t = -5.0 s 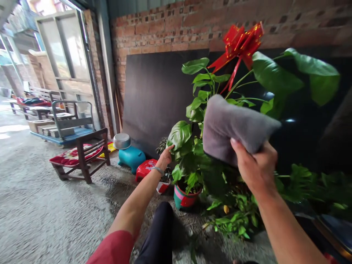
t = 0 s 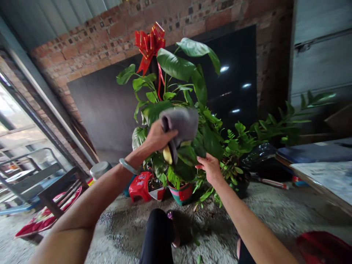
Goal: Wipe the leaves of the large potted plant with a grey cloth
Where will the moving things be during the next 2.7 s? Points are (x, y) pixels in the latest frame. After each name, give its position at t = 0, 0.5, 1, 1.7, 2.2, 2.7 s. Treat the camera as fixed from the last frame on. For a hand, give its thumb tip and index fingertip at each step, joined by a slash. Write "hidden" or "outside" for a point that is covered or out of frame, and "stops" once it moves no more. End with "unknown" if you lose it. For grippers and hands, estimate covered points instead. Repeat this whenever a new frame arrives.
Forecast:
grey cloth with yellow underside: (179, 128) (183, 145) (182, 178) (180, 180) (196, 167) hidden
left hand: (175, 133)/(171, 127) (178, 145)/(176, 140) (178, 178)/(180, 174) (177, 178)/(177, 172) (193, 161)/(190, 158) unknown

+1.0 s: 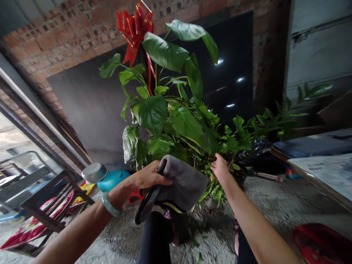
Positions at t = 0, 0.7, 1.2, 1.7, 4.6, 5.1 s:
grey cloth with yellow underside: (177, 183) (175, 186) (193, 169) hidden (159, 140) (157, 146)
left hand: (173, 184)/(175, 178) (171, 185)/(172, 177) (190, 163)/(186, 159) unknown

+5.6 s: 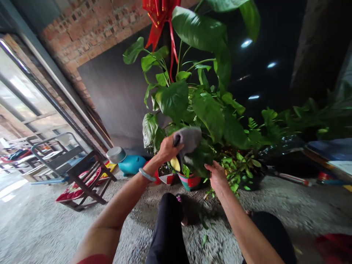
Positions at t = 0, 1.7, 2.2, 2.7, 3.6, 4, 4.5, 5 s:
grey cloth with yellow underside: hidden (178, 168) (181, 184) (192, 186) (187, 99) (191, 92) (212, 103) (226, 125)
right hand: (204, 164)/(206, 161) (216, 159)/(220, 155) (216, 161)/(217, 157) (230, 157)/(225, 156) (202, 154)/(208, 156) (203, 156)/(210, 157) (194, 158)/(201, 162) (206, 162)/(208, 162)

